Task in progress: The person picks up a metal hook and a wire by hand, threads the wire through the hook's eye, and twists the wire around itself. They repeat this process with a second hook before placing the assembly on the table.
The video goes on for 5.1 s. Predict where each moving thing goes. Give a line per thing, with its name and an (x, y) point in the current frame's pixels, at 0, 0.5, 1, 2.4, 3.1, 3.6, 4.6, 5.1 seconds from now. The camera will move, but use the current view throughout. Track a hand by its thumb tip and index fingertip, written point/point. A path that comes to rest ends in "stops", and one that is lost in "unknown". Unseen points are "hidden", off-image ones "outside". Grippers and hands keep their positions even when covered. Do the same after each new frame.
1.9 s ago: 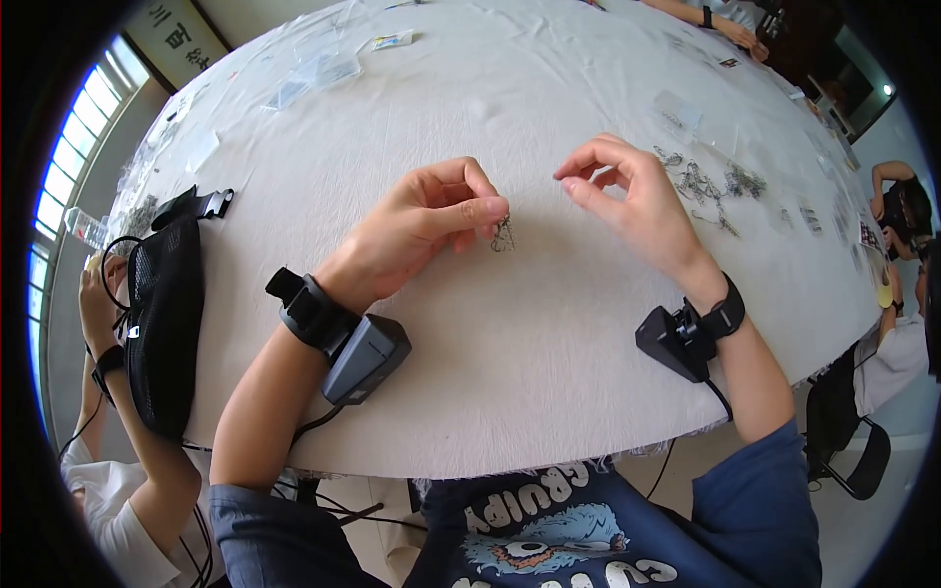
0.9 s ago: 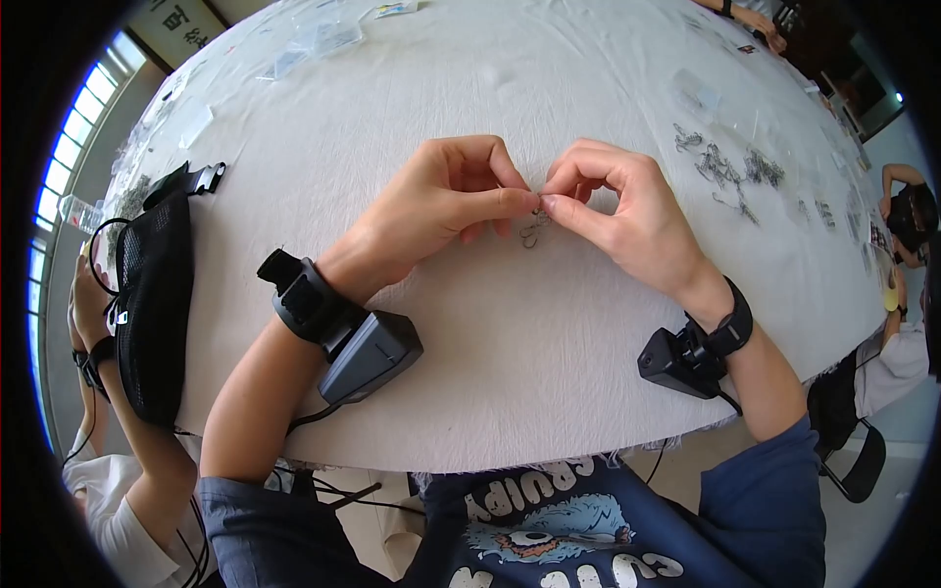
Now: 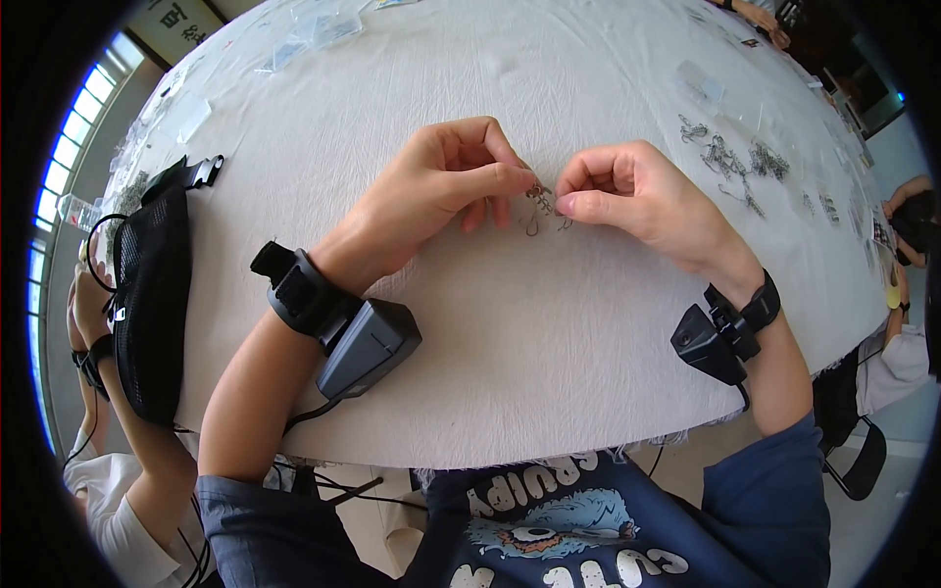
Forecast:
fishing hook rig with spring coil: (541, 204) (518, 195) (521, 231) (528, 230) (530, 239) (528, 238) (532, 251) (532, 263)
left hand: (523, 176)/(514, 184) (522, 166)/(508, 179) (526, 218)/(508, 222) (524, 213)/(515, 220) (515, 244)/(518, 219) (515, 257)/(518, 234) (533, 223)/(534, 219) (544, 228)/(546, 220)
right hand: (560, 203)/(557, 215) (561, 196)/(561, 199) (579, 217)/(589, 209) (601, 228)/(600, 220) (603, 227)/(602, 221) (606, 229)/(602, 221) (602, 225)/(603, 220) (607, 232)/(607, 218)

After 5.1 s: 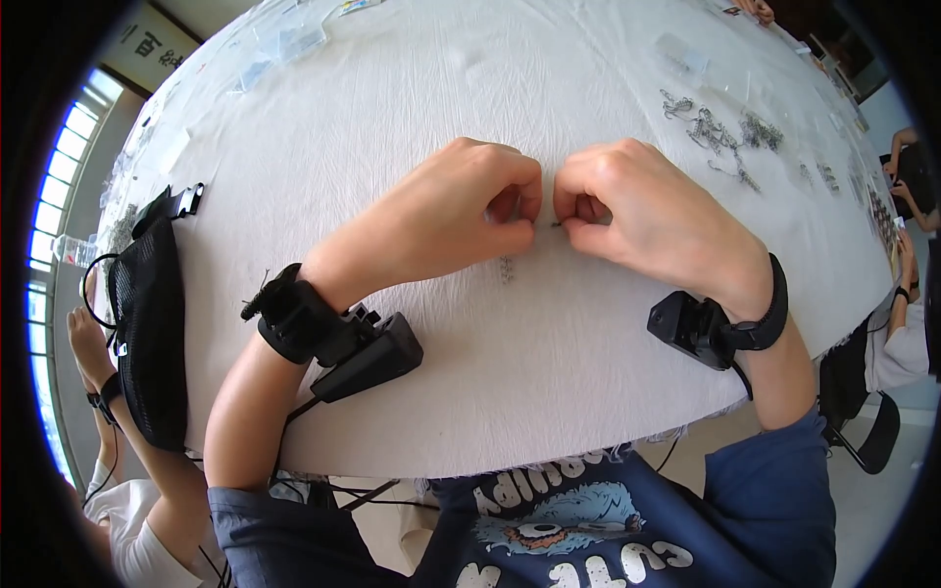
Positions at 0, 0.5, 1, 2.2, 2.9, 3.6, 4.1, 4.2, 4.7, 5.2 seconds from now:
left hand: (517, 227)/(518, 218) (519, 226)/(520, 214) (505, 227)/(507, 219) (499, 235)/(498, 226) (506, 242)/(507, 234) (500, 241)/(504, 233) (501, 240)/(502, 235) (502, 235)/(503, 232) (504, 234)/(502, 226) (498, 238)/(499, 234)
right hand: (585, 225)/(584, 210) (574, 217)/(577, 207) (572, 220)/(577, 212) (575, 226)/(582, 217) (582, 223)/(588, 222) (581, 232)/(586, 221) (579, 228)/(590, 231) (581, 225)/(592, 231) (580, 227)/(583, 218) (585, 223)/(582, 228)

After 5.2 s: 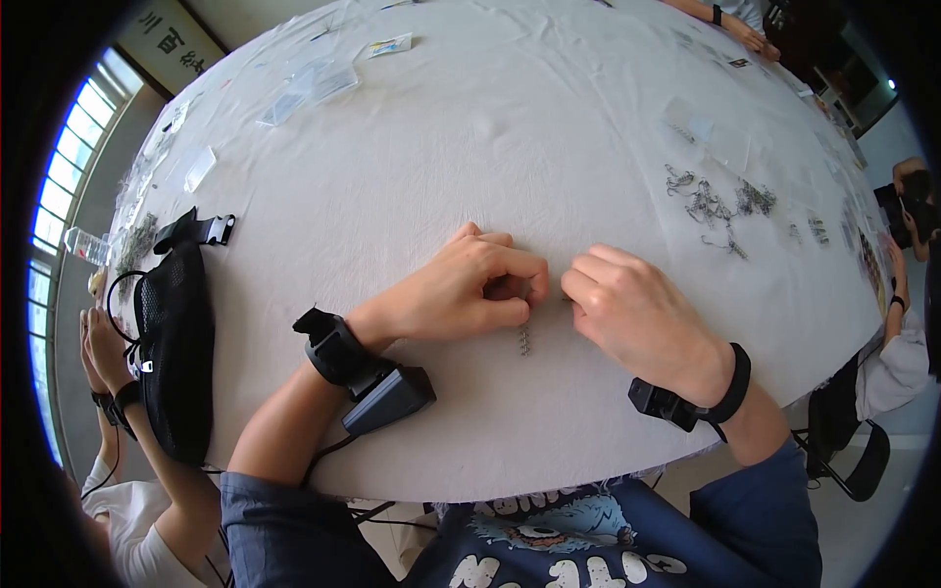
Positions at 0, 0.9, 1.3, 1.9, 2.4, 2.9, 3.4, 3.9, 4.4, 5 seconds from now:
fishing hook rig with spring coil: (523, 332) (539, 307) (540, 309) (541, 308) (537, 307) (545, 305) (548, 303) (551, 302) (545, 304) (543, 308)
left hand: (520, 312)/(520, 308) (475, 295)/(482, 289) (479, 305)/(487, 295) (475, 307)/(479, 303) (475, 312)/(479, 305) (474, 315)/(475, 312) (473, 316)/(474, 311) (476, 315)/(480, 308) stops
right hand: (591, 301)/(587, 306) (609, 301)/(608, 298) (616, 435)/(610, 415) (565, 583)/(590, 570) (536, 320)/(540, 306) (549, 320)/(551, 300) (551, 315)/(552, 294) (555, 314)/(556, 295) (544, 309)/(542, 296) (532, 311)/(538, 302)

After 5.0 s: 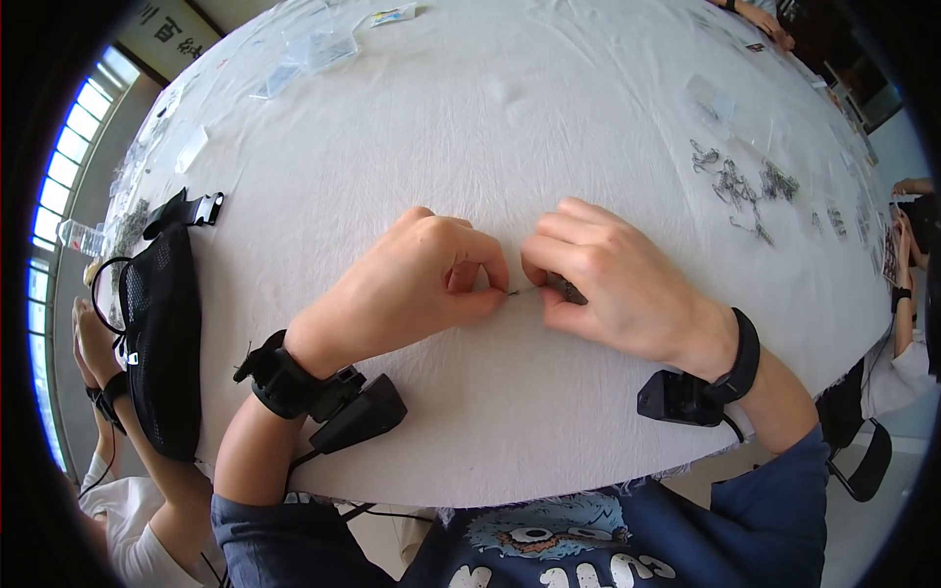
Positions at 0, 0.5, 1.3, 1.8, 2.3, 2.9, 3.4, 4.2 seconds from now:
fishing hook rig with spring coil: (565, 290) (567, 286) (575, 279) (574, 282) (569, 285) (571, 281) (575, 282) (584, 286)
right hand: (551, 292)/(559, 282) (549, 294)/(558, 280) (571, 285)/(580, 274) (572, 282)/(572, 268) (568, 285)/(564, 269) (571, 285)/(575, 274) (572, 285)/(574, 274) (592, 306)/(591, 274)

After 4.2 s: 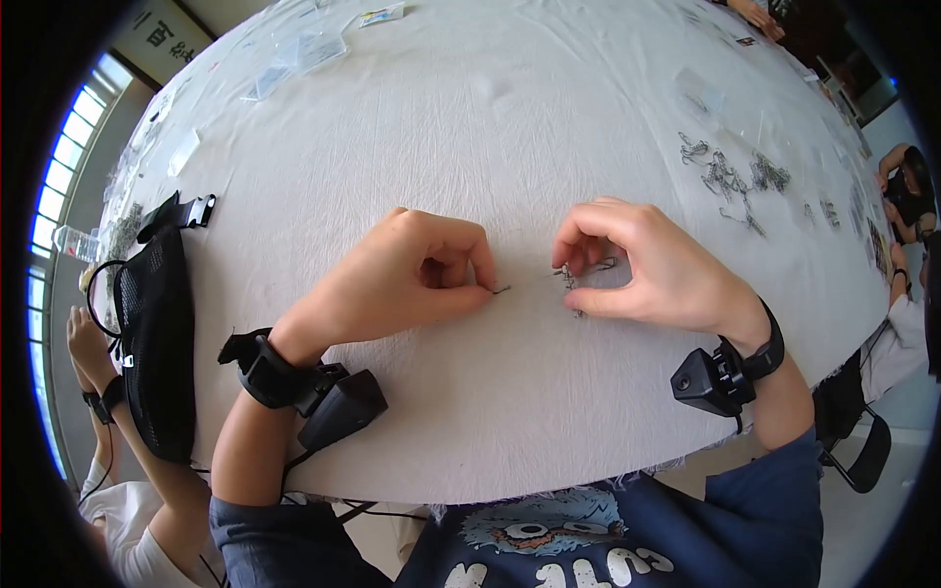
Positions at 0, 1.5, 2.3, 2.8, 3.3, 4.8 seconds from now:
fishing hook rig with spring coil: (570, 278) (564, 266) (561, 271) (562, 266) (566, 263) (554, 254)
left hand: (473, 295)/(474, 290) (547, 264)/(538, 271) (545, 270)/(533, 275) (545, 269)/(537, 272) (549, 264)/(544, 263) (546, 257)/(542, 256)
right hand: (579, 298)/(578, 266) (626, 243)/(625, 236) (634, 273)/(640, 266) (623, 276)/(626, 268) (583, 256)/(588, 245) (580, 249)/(587, 244)

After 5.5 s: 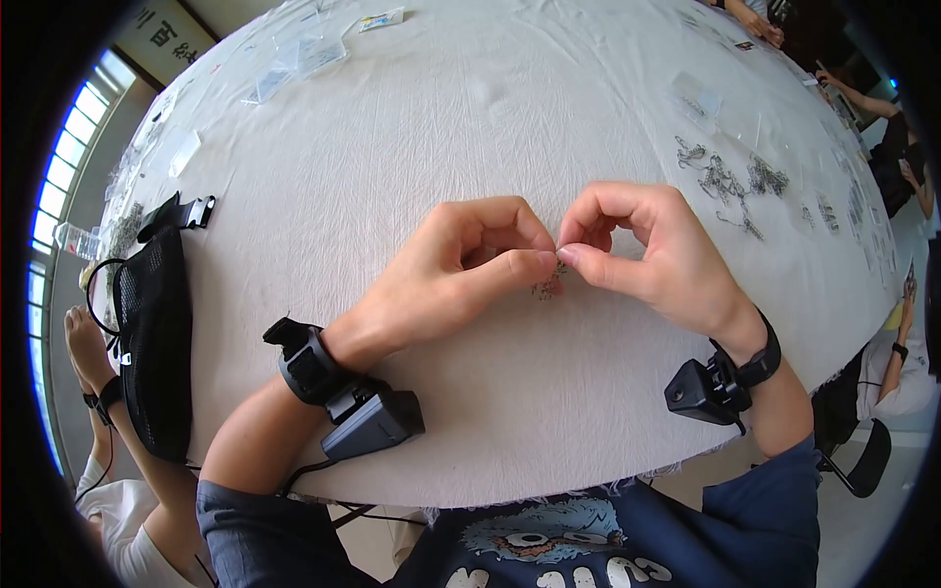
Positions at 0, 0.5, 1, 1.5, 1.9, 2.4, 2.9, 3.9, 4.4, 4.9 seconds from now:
fishing hook rig with spring coil: (553, 273) (537, 284) (542, 282) (536, 258) (522, 245) (528, 247) (525, 226) (528, 224) (530, 224) (534, 247)
left hand: (545, 265)/(545, 270) (537, 270)/(542, 272) (532, 277)/(542, 272) (535, 256)/(541, 256) (526, 238)/(533, 241) (523, 242)/(531, 241) (507, 236)/(515, 234) (519, 234)/(521, 222) (515, 226)/(510, 212) (524, 250)/(513, 231)
right hand: (566, 256)/(571, 254) (559, 262)/(561, 261) (557, 263)/(556, 261) (568, 221)/(555, 216) (565, 273)/(543, 255) (549, 277)/(540, 272) (575, 221)/(568, 228) (581, 205)/(575, 213) (575, 210)/(570, 217) (580, 212)/(573, 223)

